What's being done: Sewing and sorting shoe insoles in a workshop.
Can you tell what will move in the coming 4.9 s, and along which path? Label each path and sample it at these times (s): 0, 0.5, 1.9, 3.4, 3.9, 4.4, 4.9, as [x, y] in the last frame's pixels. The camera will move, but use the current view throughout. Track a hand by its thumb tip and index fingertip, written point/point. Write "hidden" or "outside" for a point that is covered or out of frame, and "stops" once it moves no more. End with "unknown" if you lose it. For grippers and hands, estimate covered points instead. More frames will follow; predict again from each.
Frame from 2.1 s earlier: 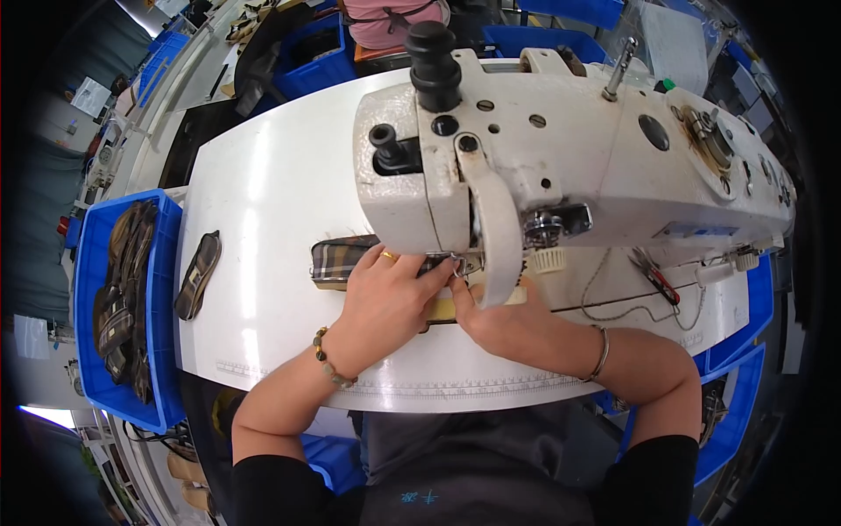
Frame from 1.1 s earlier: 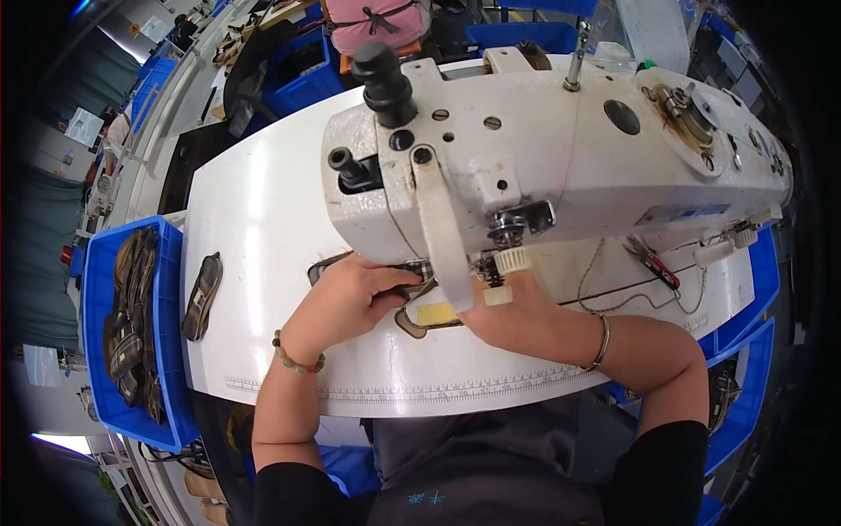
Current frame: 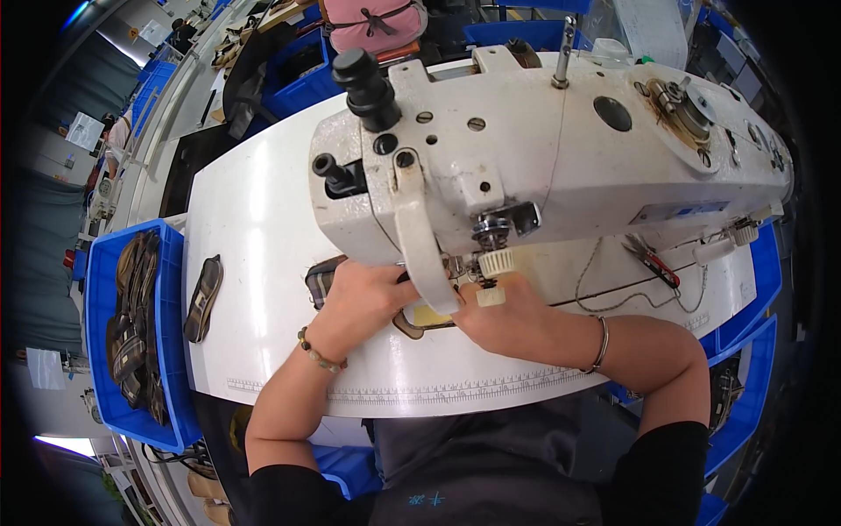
brown plaid zippered pouch: [327, 279] [329, 293] [383, 347] [402, 342] [420, 357] [405, 356] [404, 361]
left hand: [412, 291]/[430, 279] [416, 288]/[430, 278] [407, 281]/[412, 273] [408, 262]/[413, 264] [429, 302]/[446, 282] [418, 297]/[432, 280] [422, 301]/[439, 284]
right hand: [466, 311]/[447, 282] [469, 316]/[472, 310] [457, 303]/[454, 294] [457, 316]/[446, 301] [467, 339]/[473, 330] [456, 347]/[461, 333] [448, 353]/[454, 342]

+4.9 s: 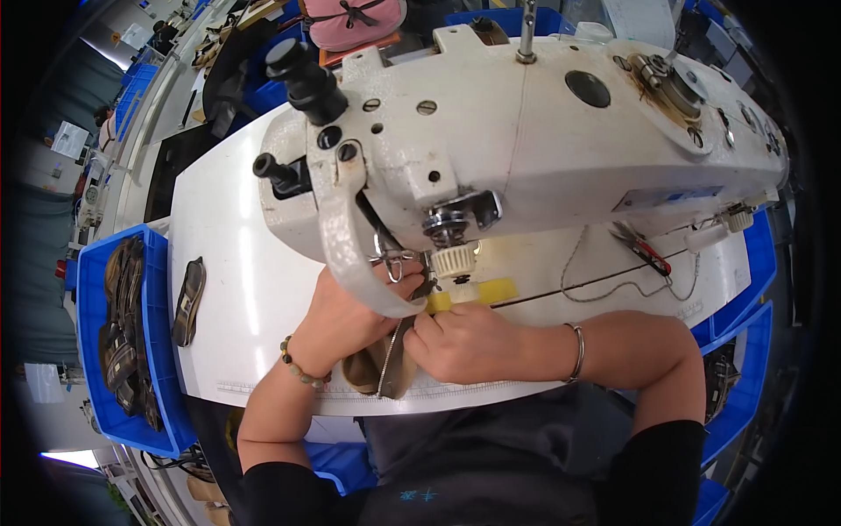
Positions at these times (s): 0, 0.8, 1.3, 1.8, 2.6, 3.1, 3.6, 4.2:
brown plaid zippered pouch: [385, 358] [383, 348] [390, 347] [411, 337] [411, 321] [418, 312] [409, 289] [412, 272]
left hand: [401, 296]/[418, 278] [402, 295]/[410, 277] [406, 288]/[414, 272] [401, 329]/[422, 306] [399, 309]/[411, 291] [405, 321]/[427, 306] [404, 282]/[414, 262] [405, 315]/[413, 302]
right hand: [431, 348]/[436, 337] [437, 325]/[434, 312] [445, 320]/[451, 316] [452, 359]/[451, 337] [451, 340]/[444, 313] [452, 348]/[452, 325] [448, 321]/[457, 319] [444, 327]/[451, 320]

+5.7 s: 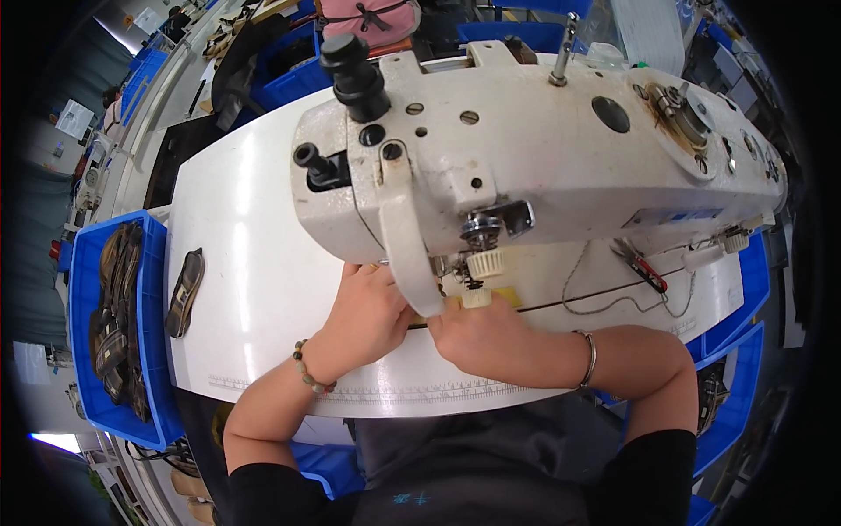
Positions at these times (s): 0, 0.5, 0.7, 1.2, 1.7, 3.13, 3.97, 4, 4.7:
brown plaid zippered pouch: hidden hidden hidden hidden hidden [410, 275] [316, 234] [315, 232] [319, 241]
left hand: [418, 296]/[419, 291] [403, 291]/[402, 282] [405, 293]/[411, 282] [408, 290]/[422, 279] [399, 285]/[410, 278] [388, 290]/[389, 271] [395, 290]/[405, 273] [395, 290]/[405, 273] [402, 290]/[414, 271]
right hand: [457, 337]/[453, 320] [453, 323]/[436, 290] [453, 318]/[433, 287] [451, 319]/[433, 293] [451, 309]/[432, 277] [454, 301]/[463, 299] [455, 292]/[462, 290] [454, 290]/[461, 288] [451, 299]/[438, 284]

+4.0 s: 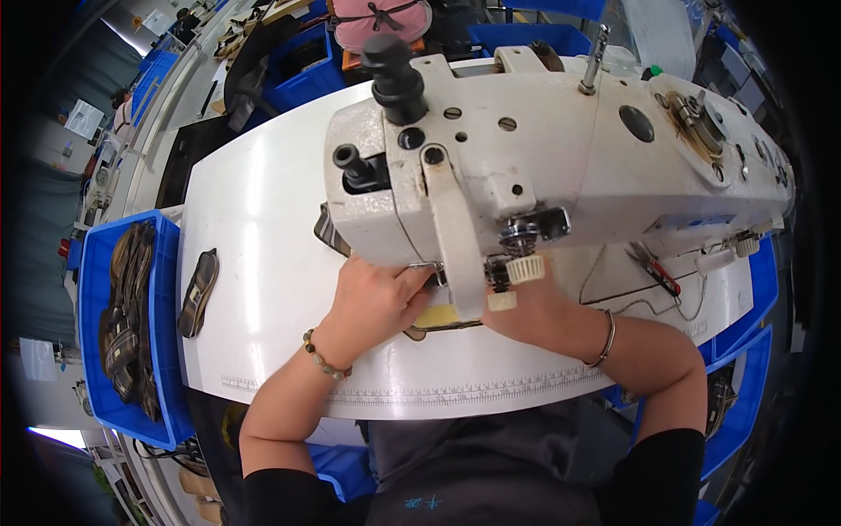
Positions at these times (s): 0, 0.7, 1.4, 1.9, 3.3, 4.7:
brown plaid zippered pouch: [335, 234] [340, 243] [336, 256] [343, 257] [206, 296] [206, 296]
stack of tan oval fabric pieces: hidden hidden hidden hidden [193, 490] [206, 465]
left hand: [414, 292]/[424, 275] [421, 292]/[434, 273] [418, 288]/[418, 280] [402, 281]/[412, 265] [225, 311]/[203, 304] [199, 462]/[203, 466]
right hand: [472, 293]/[479, 290] [469, 302]/[457, 286] [476, 317]/[474, 314] [482, 294]/[467, 279] [712, 362]/[721, 356] [484, 351]/[483, 310]

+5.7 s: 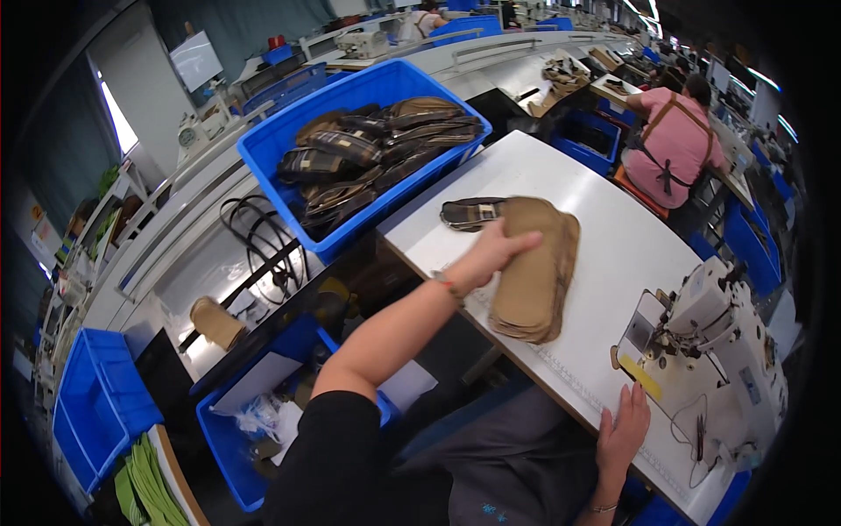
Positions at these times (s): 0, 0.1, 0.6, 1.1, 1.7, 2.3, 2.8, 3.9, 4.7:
stack of tan oval fabric pieces: [535, 270] [548, 282] stops
stack of tan oval fabric pieces: [217, 322] [217, 322] [217, 322] [217, 322] hidden hidden hidden [226, 314] [346, 219]
light gray face mask: [246, 304] [246, 304] [225, 294] [274, 254] [588, 439] [619, 473] hidden hidden hidden
left hand: [536, 238]/[531, 225] [557, 267]/[542, 239] [243, 284]/[233, 276] [256, 243]/[264, 246] [582, 436]/[588, 423] [539, 352]/[542, 349] [237, 235]/[215, 229] [232, 308]/[229, 313] [299, 207]/[345, 186]
right hand: [607, 416]/[627, 389] [608, 413]/[627, 388] [617, 409]/[632, 386] [612, 413]/[626, 391] [576, 448]/[594, 425] [626, 475]/[626, 474] [636, 465]/[643, 464] [651, 497]/[651, 494] [614, 438]/[616, 434]

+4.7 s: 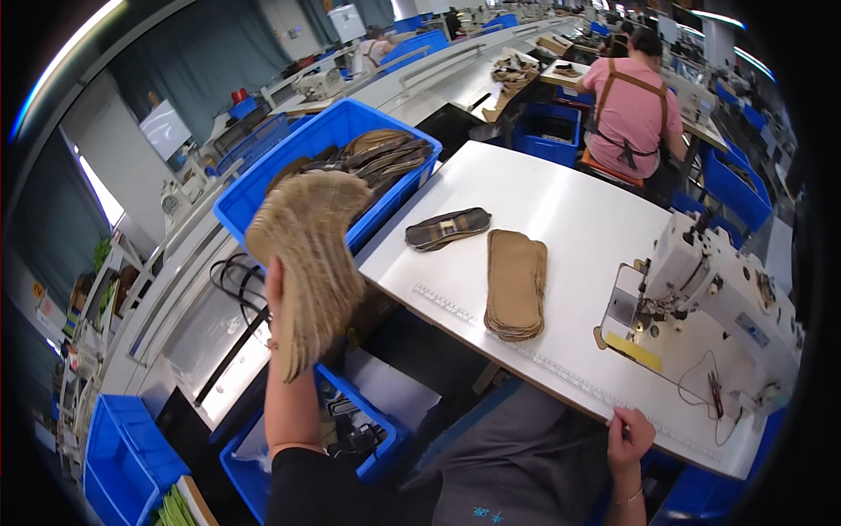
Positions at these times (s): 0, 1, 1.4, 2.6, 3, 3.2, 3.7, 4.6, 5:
stack of tan oval fabric pieces: [310, 263] [576, 382] [586, 373] [585, 323] [592, 337] [591, 336] [591, 336] [598, 353] [582, 376]
left hand: [268, 260]/[304, 234] [580, 340]/[586, 345] [581, 354]/[581, 333] [576, 373]/[563, 319] [587, 399]/[561, 320] [580, 395]/[552, 314] [552, 319]/[546, 297] [592, 366]/[584, 337] [580, 377]/[583, 350]
right hand: [617, 417]/[617, 412] [597, 366]/[616, 322] [607, 336]/[613, 314] [588, 357]/[601, 329] [624, 422]/[630, 402] [710, 490]/[723, 482] [621, 404]/[630, 375] [611, 370]/[613, 344] [581, 412]/[611, 355]

